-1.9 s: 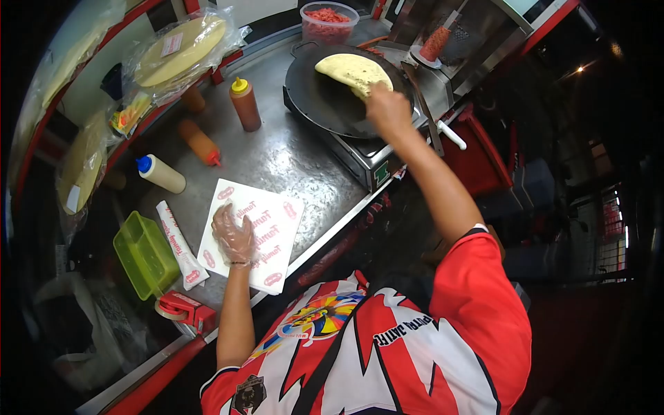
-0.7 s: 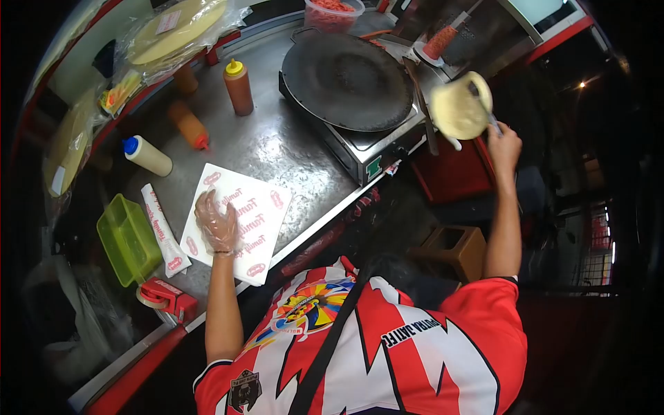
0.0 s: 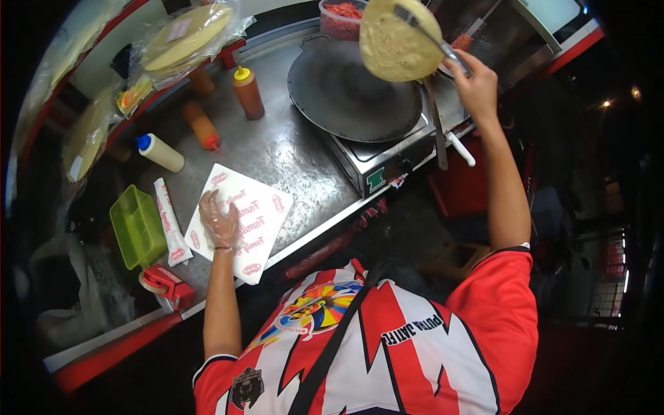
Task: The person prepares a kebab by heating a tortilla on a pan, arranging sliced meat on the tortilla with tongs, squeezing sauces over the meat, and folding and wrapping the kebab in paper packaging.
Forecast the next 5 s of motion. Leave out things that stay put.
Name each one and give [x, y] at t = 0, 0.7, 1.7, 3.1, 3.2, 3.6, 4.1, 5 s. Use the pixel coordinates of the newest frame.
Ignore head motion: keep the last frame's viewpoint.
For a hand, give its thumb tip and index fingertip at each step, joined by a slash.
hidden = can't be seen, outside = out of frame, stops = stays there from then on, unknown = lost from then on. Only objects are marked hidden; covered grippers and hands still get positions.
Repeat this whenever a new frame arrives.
large toasted tortilla: [400, 39] [374, 82] [374, 82] [362, 96] [364, 97] [369, 103] [373, 91] [373, 91]
metal tongs: [434, 39] [416, 103] [417, 80] [406, 113] [421, 111] [425, 104] [419, 88] [420, 81]
right hand: [449, 60]/[452, 49] [435, 120]/[431, 105] [431, 93]/[432, 79] [421, 134]/[423, 117] [433, 130]/[436, 114] [437, 122]/[436, 108] [429, 111]/[428, 95] [428, 91]/[429, 89]

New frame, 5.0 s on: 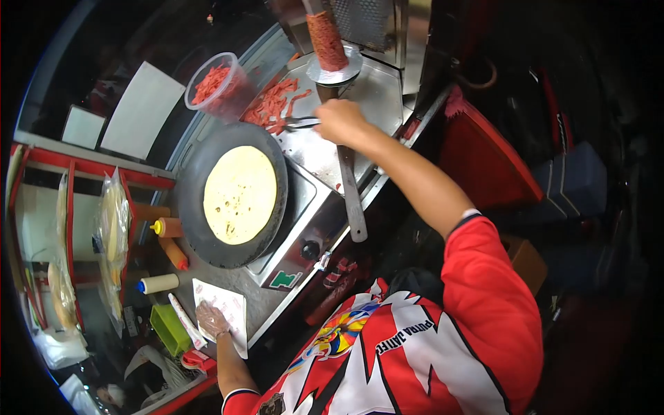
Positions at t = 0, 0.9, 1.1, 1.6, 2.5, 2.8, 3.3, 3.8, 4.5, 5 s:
large toasted tortilla: [240, 194] [240, 194] [240, 194] [240, 194] [225, 222] [217, 234] [225, 227] [219, 217] [214, 222] [208, 159]
metal tongs: [302, 122] [285, 99] [262, 203] [244, 233] [260, 240] [236, 256] [268, 228] [246, 201] [285, 216] [218, 129]
right hand: [318, 128]/[323, 119] [307, 113]/[309, 102] [292, 205]/[280, 182] [267, 243]/[260, 219] [275, 259]/[277, 234] [253, 275]/[253, 253] [284, 241]/[280, 218] [266, 220]/[262, 199] [313, 224]/[284, 204] [233, 138]/[234, 116]

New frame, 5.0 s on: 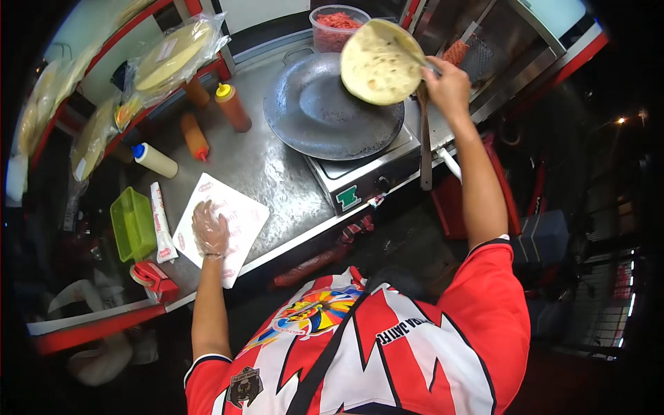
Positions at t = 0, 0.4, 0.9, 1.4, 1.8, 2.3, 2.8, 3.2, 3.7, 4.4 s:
large toasted tortilla: [382, 62] [357, 45] [408, 59] [259, 111] [212, 236] [218, 232] stops
metal tongs: [411, 54] [404, 39] [428, 52] [291, 68] [214, 253] [235, 234] [267, 231] [297, 216] [283, 154] hidden
left hand: [221, 216]/[210, 201] [220, 216]/[208, 202] [220, 217]/[208, 202] [181, 220]/[183, 215] [169, 234]/[190, 228] [203, 242]/[196, 218] outside outside outside unknown
right hand: [422, 67]/[427, 57] [426, 63]/[429, 55] [438, 65]/[444, 57] [328, 94]/[333, 74] [246, 258]/[229, 248] [265, 253]/[259, 232] [300, 246]/[293, 222] [334, 236]/[330, 208] [310, 166]/[297, 126] outside

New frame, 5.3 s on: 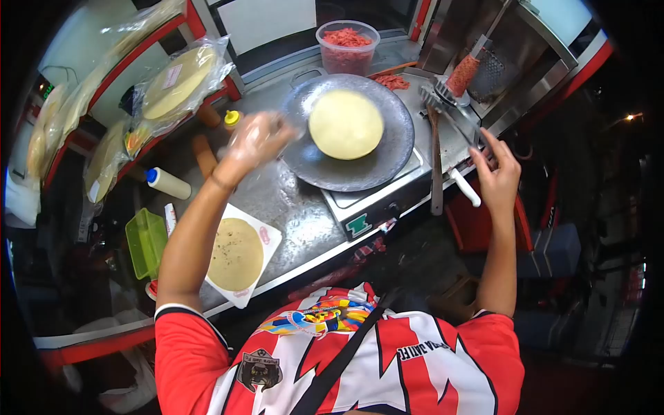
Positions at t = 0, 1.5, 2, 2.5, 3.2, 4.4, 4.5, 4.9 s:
metal tongs: [454, 122] [409, 102] [408, 84] [422, 57] [241, 251] [243, 261] [244, 254] [253, 258]
bunch of red meat strips: [391, 82] [399, 88] [397, 79] [399, 50] [214, 259] [222, 260] [218, 262] [224, 259]
left hand: [295, 131]/[281, 136] [207, 247]/[202, 248] [202, 267]/[200, 268] [185, 267]/[185, 264] [208, 264]/[203, 252] [213, 257]/[210, 248] [202, 256]/[197, 247] [212, 268]/[210, 266]
right hand: [473, 150]/[483, 130] [419, 103]/[421, 114] [415, 92]/[414, 90] [435, 68]/[440, 64] [254, 252]/[256, 242] [261, 266]/[255, 254] [263, 264]/[257, 250] [273, 266]/[267, 253]

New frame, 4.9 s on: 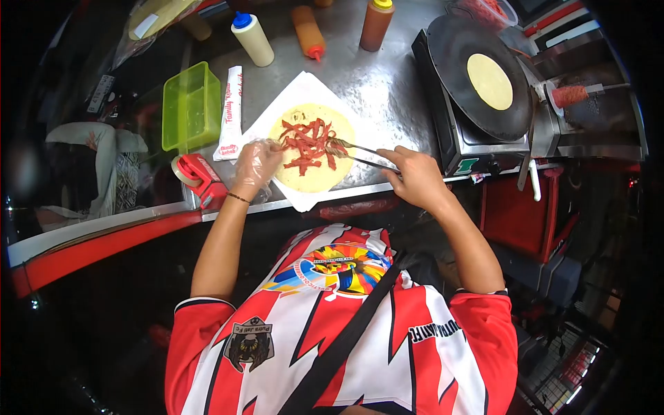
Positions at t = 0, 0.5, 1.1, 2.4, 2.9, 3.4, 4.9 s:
metal tongs: [363, 154] [382, 151] [463, 137] [555, 106] [404, 140] [378, 158] [543, 101]
left hand: [280, 154]/[274, 151] [299, 159]/[303, 137] [302, 144]/[298, 125] [277, 160]/[264, 138] [300, 171]/[292, 140] [298, 168]/[296, 135] [361, 126]/[360, 109]
right hand: [389, 171]/[384, 154] [405, 171]/[403, 153] [492, 169]/[490, 145] [557, 118]/[557, 110] [433, 162]/[426, 143] [405, 184]/[403, 159] [543, 115]/[543, 110]

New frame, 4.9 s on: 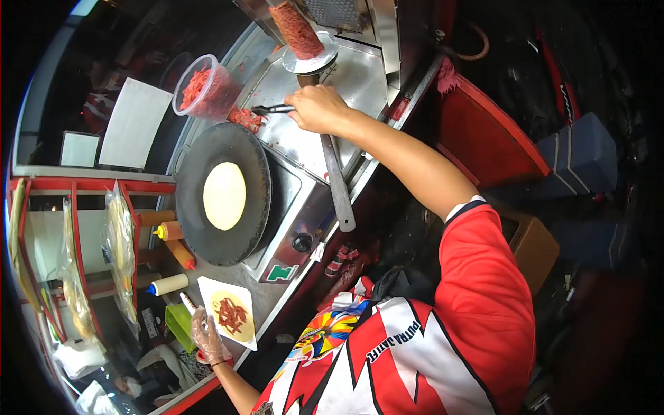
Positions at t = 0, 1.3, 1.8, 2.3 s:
metal tongs: [274, 109] [181, 243] [231, 325] [246, 227]
left hand: [209, 319]/[203, 311] [221, 342]/[213, 338] [226, 333]/[215, 325] [230, 327]/[216, 314]
right hand: [293, 116]/[293, 106] [200, 252]/[186, 240] [245, 330]/[232, 320] [280, 233]/[245, 224]

